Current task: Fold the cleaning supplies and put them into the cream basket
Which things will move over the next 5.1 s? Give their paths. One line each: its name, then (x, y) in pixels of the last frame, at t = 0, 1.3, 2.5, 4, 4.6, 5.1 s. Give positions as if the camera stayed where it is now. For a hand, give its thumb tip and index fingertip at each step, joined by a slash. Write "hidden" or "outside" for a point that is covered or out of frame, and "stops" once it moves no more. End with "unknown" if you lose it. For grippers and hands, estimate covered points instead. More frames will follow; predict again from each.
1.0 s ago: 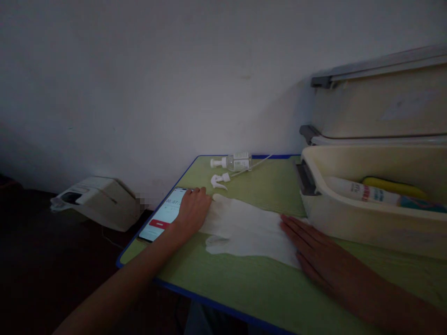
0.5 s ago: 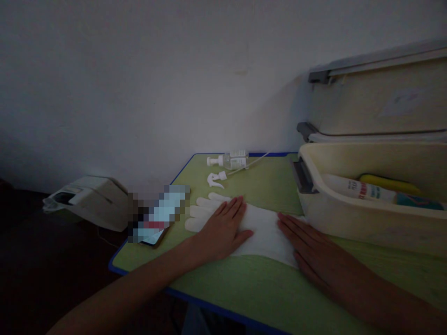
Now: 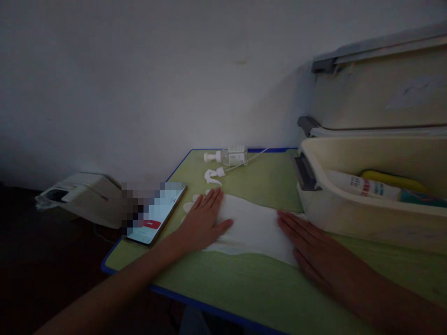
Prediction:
left hand: (231, 219)/(222, 193) (200, 250)/(208, 247) (202, 250)/(209, 244) (207, 251)/(207, 255) (216, 225)/(216, 227) (218, 220)/(224, 212)
right hand: (294, 253)/(276, 222) (291, 249)/(276, 222) (290, 251)/(276, 222) (292, 252)/(275, 227) (295, 250)/(276, 227) (298, 252)/(273, 234)

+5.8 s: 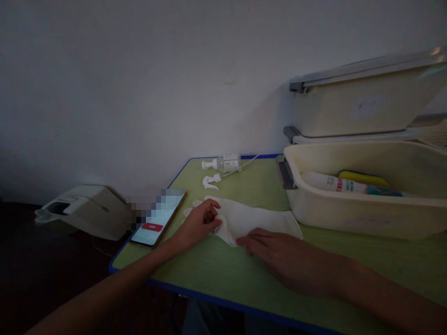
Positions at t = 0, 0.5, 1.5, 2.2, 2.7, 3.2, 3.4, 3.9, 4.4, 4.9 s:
white rubber glove: (242, 221) (239, 221) (238, 221) (240, 221) (239, 225) (238, 225) (237, 223) (245, 230) (253, 236) (225, 234)
left hand: (218, 221)/(219, 211) (217, 220)/(220, 211) (217, 258)/(225, 235) (224, 269)/(233, 239) (226, 268)/(236, 239) (226, 268)/(235, 239) (226, 268)/(234, 239) (231, 280)/(235, 238) (250, 309)/(250, 251) (253, 312)/(246, 261)
right hand: (267, 256)/(243, 250) (257, 256)/(232, 256) (250, 262)/(235, 257) (251, 267)/(235, 256) (304, 259)/(274, 252) (300, 241)/(283, 237) (294, 236)/(276, 225) (313, 254)/(287, 238) (317, 258)/(288, 238) (207, 208)/(209, 210)

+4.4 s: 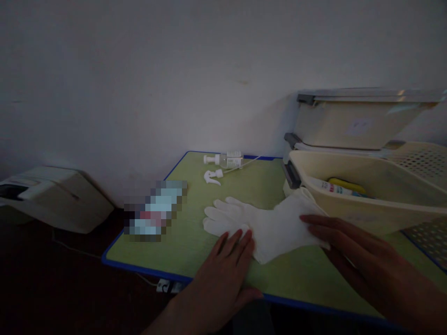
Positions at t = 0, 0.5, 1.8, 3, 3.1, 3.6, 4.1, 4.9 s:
white rubber glove: (265, 229) (235, 226) (224, 217) (224, 218) (224, 218) (225, 218) (224, 219) (233, 212)
left hand: (259, 293)/(258, 242) (264, 295)/(251, 252) (251, 299)/(256, 246) (215, 198)/(212, 203) (217, 196)/(213, 200) (219, 194)/(214, 197) (216, 202)/(214, 201) (236, 216)/(237, 202)
right hand: (328, 247)/(303, 230) (220, 201)/(220, 203) (227, 230)/(223, 209) (226, 236)/(221, 212) (227, 235)/(223, 210) stops

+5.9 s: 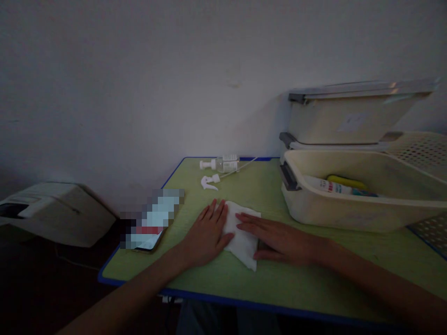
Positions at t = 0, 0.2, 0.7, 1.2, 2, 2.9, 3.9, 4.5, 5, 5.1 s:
white rubber glove: (237, 234) (237, 233) (231, 220) (238, 207) (258, 261) (247, 240) (258, 242) (256, 244) stops
left hand: (233, 234)/(228, 207) (232, 233)/(228, 207) (245, 264)/(245, 221) (237, 210)/(236, 223) (238, 225)/(257, 239) (217, 263)/(230, 257) (261, 247)/(265, 235) (259, 260)/(263, 237) (261, 256)/(254, 256) (261, 254)/(255, 256)
right hand: (253, 259)/(238, 228) (258, 246)/(245, 240) (253, 236)/(242, 234) (250, 213)/(247, 207) (269, 212)/(270, 217) (257, 214)/(253, 211) (282, 221)/(268, 221) (278, 232)/(271, 235) (277, 248)/(274, 246) (276, 243)/(272, 243)

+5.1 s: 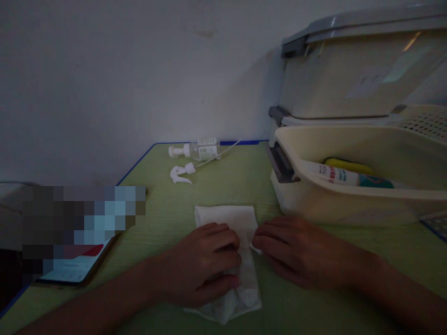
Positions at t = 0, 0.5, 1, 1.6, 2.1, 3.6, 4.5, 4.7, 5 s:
white rubber glove: (237, 261) (227, 267) (227, 266) (227, 264) (227, 264) (227, 263) (226, 259) stops
left hand: (241, 278)/(235, 274) (233, 240)/(235, 223) (235, 227)/(238, 221) (235, 225)/(235, 225) (232, 221)/(232, 221) (227, 225)/(241, 232) (223, 229)/(230, 211) (227, 229)/(227, 206) (226, 230)/(224, 201)
right hand: (263, 252)/(258, 252) (251, 233)/(236, 235) (259, 230)/(244, 235) (257, 256)/(246, 251) (259, 251)/(243, 244) (250, 225)/(245, 225) (247, 227)/(240, 218) (246, 225)/(236, 207) (243, 234)/(234, 205)

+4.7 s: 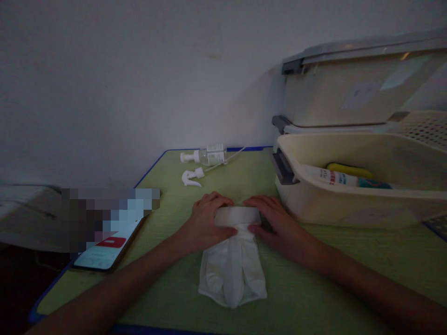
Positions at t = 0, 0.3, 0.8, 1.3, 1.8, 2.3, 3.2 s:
white rubber glove: (234, 255) (234, 255) (234, 254) (238, 244) (246, 237) (246, 232) (239, 243)
left hand: (233, 228)/(233, 207) (233, 230)/(231, 203) (234, 230)/(234, 203) (239, 217)/(238, 205) (245, 284)/(247, 267) (234, 301)/(255, 243) (213, 333)/(239, 262)
right hand: (251, 225)/(242, 208) (249, 233)/(240, 206) (251, 237)/(241, 191) (258, 222)/(245, 198) (258, 224)/(248, 205) (258, 220)/(253, 199) (263, 234)/(248, 228)

